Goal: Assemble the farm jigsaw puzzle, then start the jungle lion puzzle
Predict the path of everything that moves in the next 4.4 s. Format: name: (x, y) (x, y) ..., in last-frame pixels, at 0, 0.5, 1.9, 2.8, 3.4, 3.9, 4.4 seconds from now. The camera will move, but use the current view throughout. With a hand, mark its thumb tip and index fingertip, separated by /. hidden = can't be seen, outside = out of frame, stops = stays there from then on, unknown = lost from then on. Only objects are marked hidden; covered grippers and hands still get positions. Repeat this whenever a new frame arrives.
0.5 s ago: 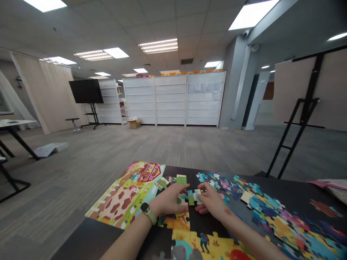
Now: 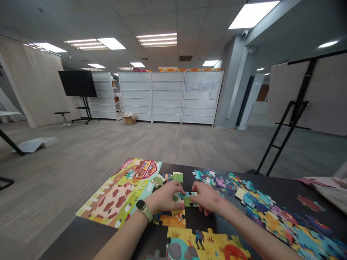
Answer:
green, blue and white striped puzzle piece: (190, 199) (191, 200) (223, 215) (213, 217) stops
green puzzle piece with cream edge: (178, 177) (178, 177) (178, 177) (180, 178) (171, 184) (168, 188) (169, 187)
left hand: (184, 210)/(187, 197) (183, 211)/(187, 191) (204, 204)/(204, 185) (176, 184)/(181, 172) (168, 183)/(169, 177) (163, 189)/(166, 181) (163, 190)/(164, 185)
right hand: (191, 199)/(192, 193) (196, 213)/(193, 197) (234, 221)/(224, 213) (224, 223)/(217, 216) (221, 222)/(214, 212) stops

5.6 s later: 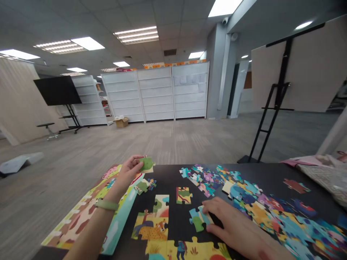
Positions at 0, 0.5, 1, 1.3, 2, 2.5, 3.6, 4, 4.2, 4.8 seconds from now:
green, blue and white striped puzzle piece: (200, 218) (200, 218) (200, 218) (200, 218) (200, 218) (200, 218) (190, 219) (196, 215) (191, 220) (191, 220)
green puzzle piece with cream edge: (147, 165) (165, 183) (165, 183) (165, 183) (165, 183) (165, 183) (168, 182) (168, 185) (166, 184) (165, 183)
green treetop puzzle piece: (142, 186) (145, 185) (146, 192) (150, 202) (150, 205) (152, 208) stops
left hand: (145, 163)/(144, 160) (151, 178)/(152, 176) (150, 185)/(148, 185) (152, 191)/(150, 192) (148, 202)/(147, 193) (159, 186)/(161, 187) (175, 190)/(178, 195) (170, 188)/(173, 191) (168, 186)/(170, 188) (162, 183)/(162, 171)
right hand: (211, 225)/(203, 218) (209, 225)/(202, 217) (208, 224)/(201, 214) (208, 224)/(201, 214) (208, 225)/(201, 213) (209, 227)/(201, 216) (197, 233)/(197, 223) (205, 228)/(201, 217) (201, 223)/(200, 215) (222, 213)/(213, 201)

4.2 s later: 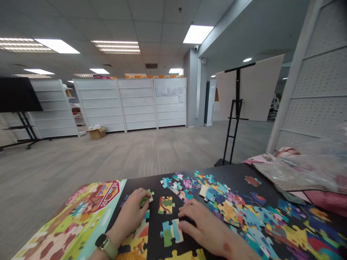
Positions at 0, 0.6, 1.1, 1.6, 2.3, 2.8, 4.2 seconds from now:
green, blue and white striped puzzle piece: (172, 232) (172, 232) (175, 221) (185, 210) stops
green puzzle piece with cream edge: (147, 197) (146, 196) (145, 196) (153, 201) (159, 217) stops
left hand: (148, 199)/(151, 201) (143, 196)/(142, 184) (145, 204)/(148, 186) (150, 200)/(150, 192) (146, 216)/(148, 212) (158, 235)/(162, 207) (146, 214)/(150, 208)
right hand: (180, 232)/(180, 224) (200, 217)/(192, 207) (183, 224)/(177, 224) (185, 215)/(181, 215) (184, 213)/(181, 216) (184, 218)/(180, 220) (184, 217)/(180, 219)

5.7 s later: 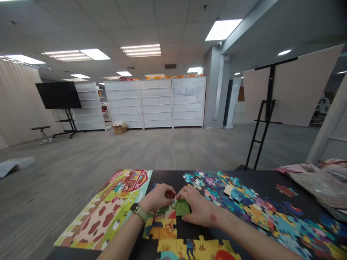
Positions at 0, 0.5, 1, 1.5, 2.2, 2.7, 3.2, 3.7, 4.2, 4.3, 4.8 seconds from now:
green puzzle piece with cream edge: (182, 207) (195, 216) (195, 216) (195, 216) (195, 216) (195, 215) (194, 215) (196, 214) (201, 214) (202, 216) (231, 191)
light blue puzzle piece with yellow edge: hidden hidden hidden hidden (283, 223) (228, 199) (195, 195) (185, 191) (184, 195) (183, 201) (194, 214)
right hand: (185, 221)/(177, 202) (220, 218)/(208, 207) outside (340, 253)/(317, 236) (296, 232)/(269, 208) (233, 199)/(230, 194) (200, 200)/(201, 199) (205, 222)/(200, 215) (210, 224)/(197, 210) (211, 227)/(199, 213) (232, 194)/(232, 192)

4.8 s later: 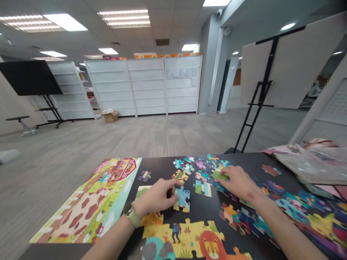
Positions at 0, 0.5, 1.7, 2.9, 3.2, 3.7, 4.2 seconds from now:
green, blue and white striped puzzle piece: (203, 188) (203, 188) (203, 188) (200, 188) (197, 188) (197, 198) (195, 201)
light blue puzzle piece with yellow edge: (182, 199) (180, 202) (182, 207) (182, 207) (185, 205) (181, 202) (181, 202)
teal patterned puzzle piece: (178, 163) (178, 164) (174, 183) (166, 169) stops
left hand: (177, 199)/(183, 189) (174, 202)/(178, 194) (172, 181)/(171, 176) (171, 185)/(172, 175) (180, 207)/(178, 188) (177, 204)/(176, 189) (176, 202)/(177, 190)
right hand: (221, 176)/(221, 175) (174, 167)/(181, 165) (201, 184)/(195, 181) (211, 194)/(198, 182) (205, 191)/(197, 185) (202, 193)/(190, 188) (194, 200)/(193, 197)

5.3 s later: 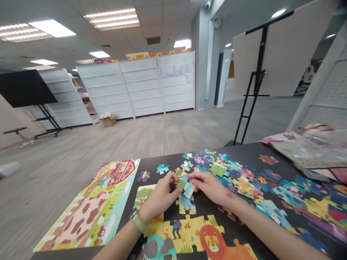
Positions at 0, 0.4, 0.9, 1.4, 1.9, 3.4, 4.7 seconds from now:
green, blue and white striped puzzle piece: (187, 187) (183, 188) (184, 184) (184, 184) (184, 184) (199, 183) (199, 183)
light blue puzzle piece with yellow edge: (187, 203) (187, 203) (187, 203) (187, 203) (187, 203) (186, 195) (185, 194)
left hand: (181, 188)/(178, 184) (180, 181)/(176, 177) (181, 196)/(182, 179) (180, 198)/(183, 184) (180, 198)/(184, 188) (178, 198)/(180, 191) (178, 194)/(180, 193)
right hand: (189, 181)/(184, 180) (187, 189)/(181, 179) (188, 182)/(188, 176) (189, 183)/(188, 180) (191, 180)/(187, 182) (206, 175)/(203, 173) (193, 153)/(196, 147)

